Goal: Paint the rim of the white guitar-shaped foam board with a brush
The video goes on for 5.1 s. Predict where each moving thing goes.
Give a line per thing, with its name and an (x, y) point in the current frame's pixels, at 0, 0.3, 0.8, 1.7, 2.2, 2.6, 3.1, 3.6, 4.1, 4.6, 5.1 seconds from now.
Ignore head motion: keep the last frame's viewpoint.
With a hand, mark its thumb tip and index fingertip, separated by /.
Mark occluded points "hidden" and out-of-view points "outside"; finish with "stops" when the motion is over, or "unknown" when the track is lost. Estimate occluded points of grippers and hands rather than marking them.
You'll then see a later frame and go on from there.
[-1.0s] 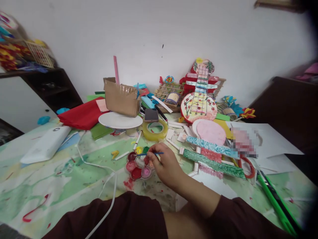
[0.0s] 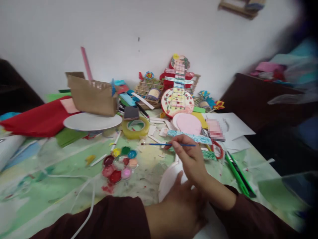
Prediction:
thin blue paintbrush: (168, 145) (217, 159) (209, 161) (206, 156) (205, 162) (203, 162) (205, 162) (207, 162) (217, 159) (210, 164) (206, 163)
right hand: (172, 142)/(170, 147) (218, 155)/(216, 158) (216, 158)/(212, 159) (209, 154)/(208, 156) (205, 160)/(204, 164) (204, 160)/(204, 165) (206, 160)/(207, 165) (208, 159)/(209, 163) (214, 157)/(213, 158) (207, 161)/(206, 164) (203, 161)/(204, 164)

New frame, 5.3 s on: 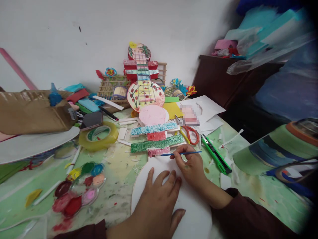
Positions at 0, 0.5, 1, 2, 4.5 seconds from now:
thin blue paintbrush: (179, 154) (182, 152) (185, 151) (195, 149) (131, 149)
right hand: (175, 151)/(176, 155) (179, 149)/(180, 154) (183, 147)/(185, 151) (190, 146)/(191, 149) (130, 146)/(133, 151)

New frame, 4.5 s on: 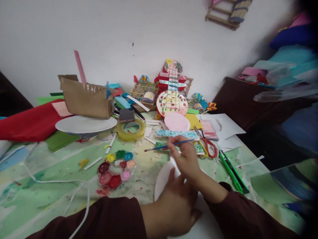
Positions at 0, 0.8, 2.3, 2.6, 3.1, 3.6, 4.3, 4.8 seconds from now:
thin blue paintbrush: (168, 145) (199, 157) (201, 156) (204, 155) (210, 155) (217, 153) (201, 157) (205, 157)
right hand: (168, 142)/(168, 147) (196, 153)/(195, 158) (200, 153)/(201, 157) (204, 153)/(205, 156) (208, 152)/(209, 155) (212, 152)/(214, 154) (201, 153)/(203, 157) (202, 153)/(203, 157)

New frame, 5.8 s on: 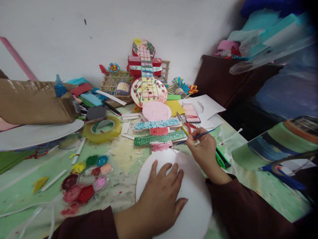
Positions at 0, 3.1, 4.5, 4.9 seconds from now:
thin blue paintbrush: (195, 137) (122, 150) (178, 150) (178, 149)
right hand: (190, 137)/(191, 139) (118, 148)/(119, 154) (176, 145)/(174, 153) (177, 144)/(176, 151)

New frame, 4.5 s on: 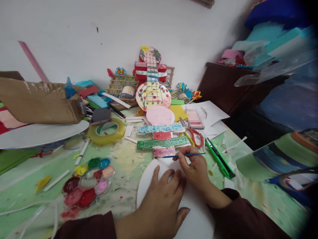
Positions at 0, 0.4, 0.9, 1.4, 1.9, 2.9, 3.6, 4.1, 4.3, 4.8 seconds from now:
thin blue paintbrush: (181, 156) (182, 155) (184, 154) (186, 153) (192, 151) (200, 144) (198, 147) (195, 149) (196, 148) (199, 147)
right hand: (179, 151)/(177, 159) (181, 150)/(179, 157) (184, 150)/(183, 156) (186, 149)/(186, 154) (189, 147)/(190, 151) (193, 142)/(194, 143) (191, 144)/(193, 148) (191, 146)/(193, 150) (192, 145)/(194, 149) (194, 145)/(197, 149)

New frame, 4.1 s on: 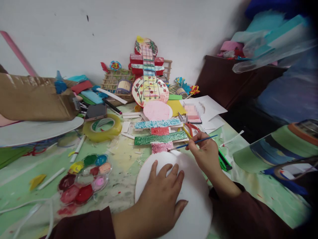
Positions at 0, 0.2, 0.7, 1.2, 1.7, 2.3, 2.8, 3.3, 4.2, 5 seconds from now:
thin blue paintbrush: (193, 143) (194, 142) (196, 141) (202, 140) (200, 142) (194, 144) (187, 148) (179, 148) (182, 147) (190, 145)
right hand: (189, 140)/(191, 144) (190, 139)/(192, 144) (192, 139)/(195, 143) (196, 138)/(197, 142) (192, 139)/(194, 143) (191, 141)/(193, 145) (182, 144)/(182, 149) (174, 146)/(173, 152) (180, 144)/(180, 150) (186, 142)/(187, 146)

